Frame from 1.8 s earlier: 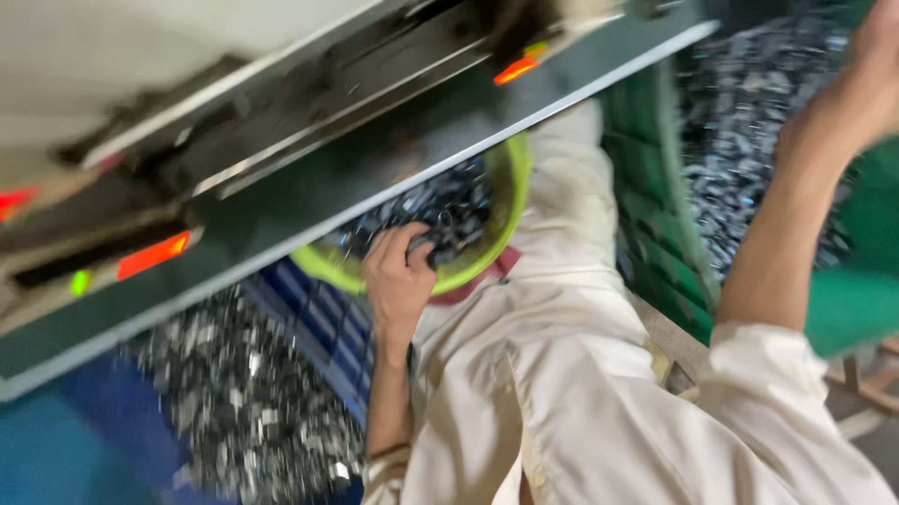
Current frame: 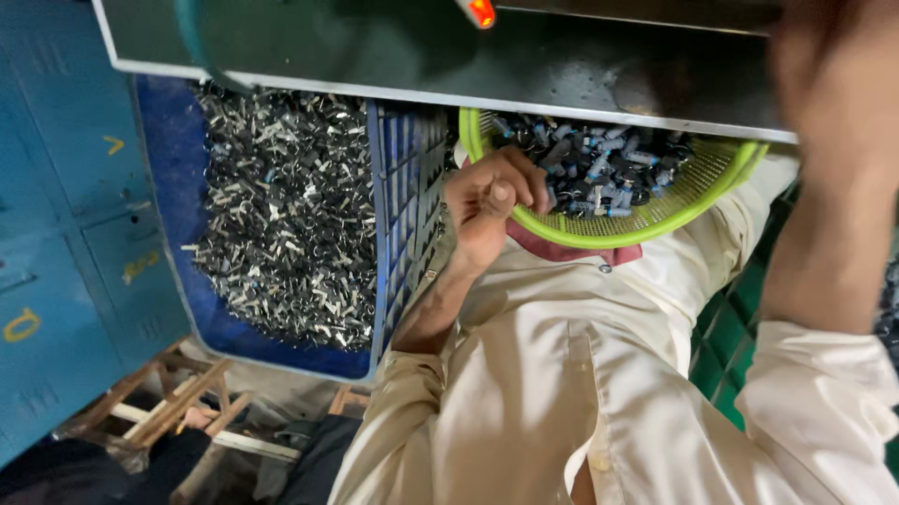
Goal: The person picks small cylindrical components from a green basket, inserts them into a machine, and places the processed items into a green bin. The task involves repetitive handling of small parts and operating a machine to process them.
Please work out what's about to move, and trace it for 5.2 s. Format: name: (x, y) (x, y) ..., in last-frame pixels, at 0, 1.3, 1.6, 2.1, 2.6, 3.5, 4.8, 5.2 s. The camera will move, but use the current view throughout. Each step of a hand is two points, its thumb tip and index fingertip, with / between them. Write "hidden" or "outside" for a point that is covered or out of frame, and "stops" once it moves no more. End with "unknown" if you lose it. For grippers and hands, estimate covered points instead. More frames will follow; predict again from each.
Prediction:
grey cylindrical component with blue tip: hidden (611, 187) (706, 158) hidden hidden hidden hidden hidden
black cap with metal clip: hidden (561, 191) (380, 293) hidden hidden hidden hidden hidden
left hand: (503, 191)/(526, 201) (585, 199)/(579, 191) (456, 282)/(454, 271) (595, 464)/(577, 446) outside/(628, 485) outside (686, 497)/(625, 463) (705, 466)/(627, 435)

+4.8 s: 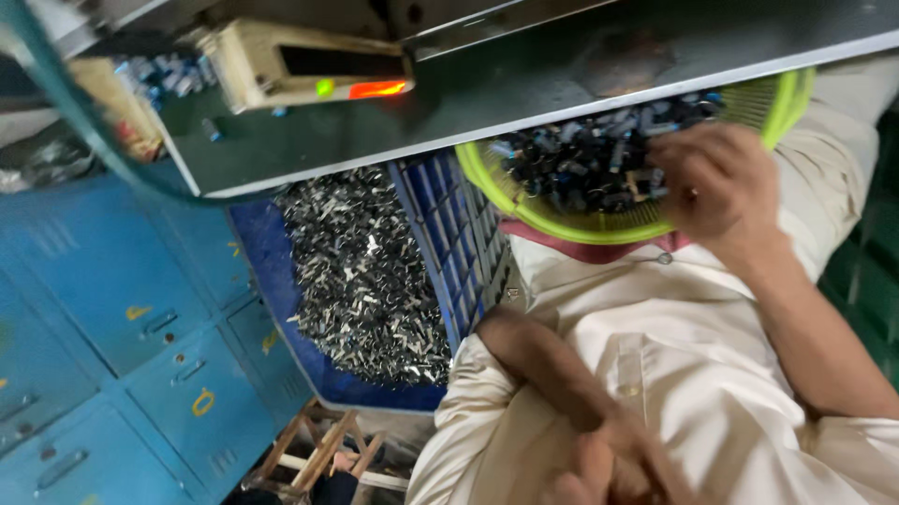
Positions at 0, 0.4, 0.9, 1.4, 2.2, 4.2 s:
grey cylindrical component with blue tip: hidden hidden (724, 151) (743, 136) hidden hidden
left hand: (778, 491)/(697, 460) (779, 455)/(682, 430) (698, 189)/(689, 149) (640, 207)/(637, 183) (532, 197)/(542, 207) (531, 251)/(526, 263)
right hand: (671, 169)/(658, 163) (717, 140)/(714, 107) (767, 132)/(757, 147) (718, 130)/(779, 108) unknown

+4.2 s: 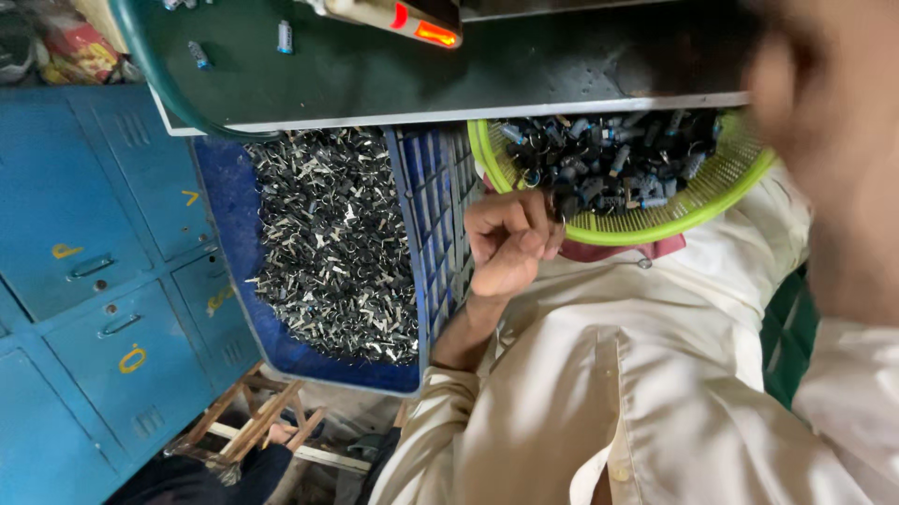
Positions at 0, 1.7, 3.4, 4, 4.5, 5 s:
black cap with metal clip: (563, 203) (568, 205) (505, 224) (574, 214) hidden hidden
left hand: (529, 238)/(518, 250) (531, 228)/(539, 250) (526, 220)/(530, 236) (570, 224)/(572, 204) (470, 216)/(467, 213) (575, 165)/(599, 140)
right hand: (721, 89)/(741, 41) (705, 57)/(710, 13) (665, 88)/(683, 24) (608, 196)/(628, 176) (726, 42)/(727, 53) unknown

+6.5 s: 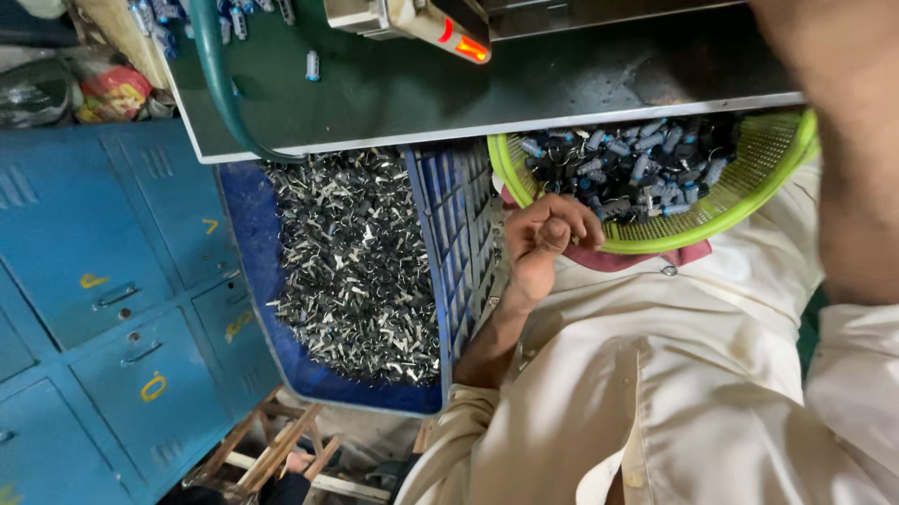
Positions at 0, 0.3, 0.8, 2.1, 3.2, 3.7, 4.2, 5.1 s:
grey cylindrical component with blue tip: hidden hidden (605, 192) (700, 123) hidden hidden hidden hidden
black cap with metal clip: hidden (577, 216) (563, 203) hidden hidden hidden hidden hidden
left hand: (561, 223)/(581, 228) (575, 218)/(575, 205) (593, 200)/(582, 191) (450, 224)/(440, 199) outside outside unknown

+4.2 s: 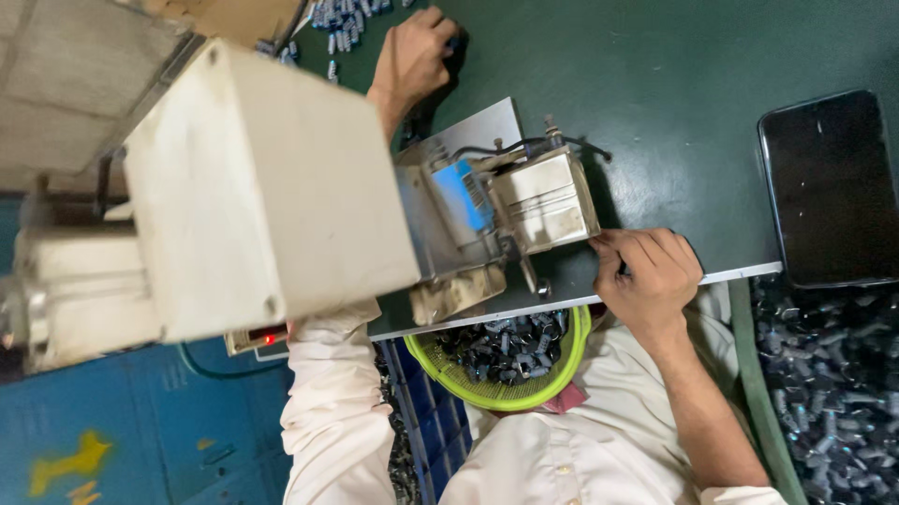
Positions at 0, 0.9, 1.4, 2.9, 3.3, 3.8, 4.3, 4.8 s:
cylindrical component with bright blue cap: hidden (501, 376) (487, 374) outside hidden hidden hidden hidden
cylindrical component with bright blue cap: hidden hidden hidden (404, 381) (465, 374) (480, 379) (496, 385) (462, 425)
right hand: (617, 237)/(609, 240) (505, 371)/(510, 337) (514, 362)/(517, 351) outside outside (516, 389)/(517, 372) (491, 388)/(490, 370) (471, 416)/(475, 405)

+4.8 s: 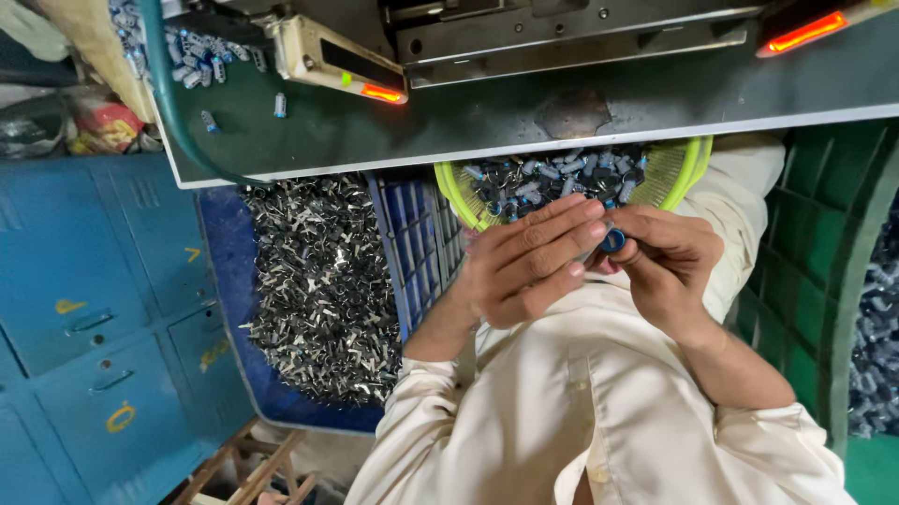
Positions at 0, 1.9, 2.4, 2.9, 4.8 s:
right hand: (608, 234)/(599, 225) (469, 287)/(481, 282) (425, 454)/(374, 466) (468, 198)/(461, 172) (624, 202)/(652, 175)

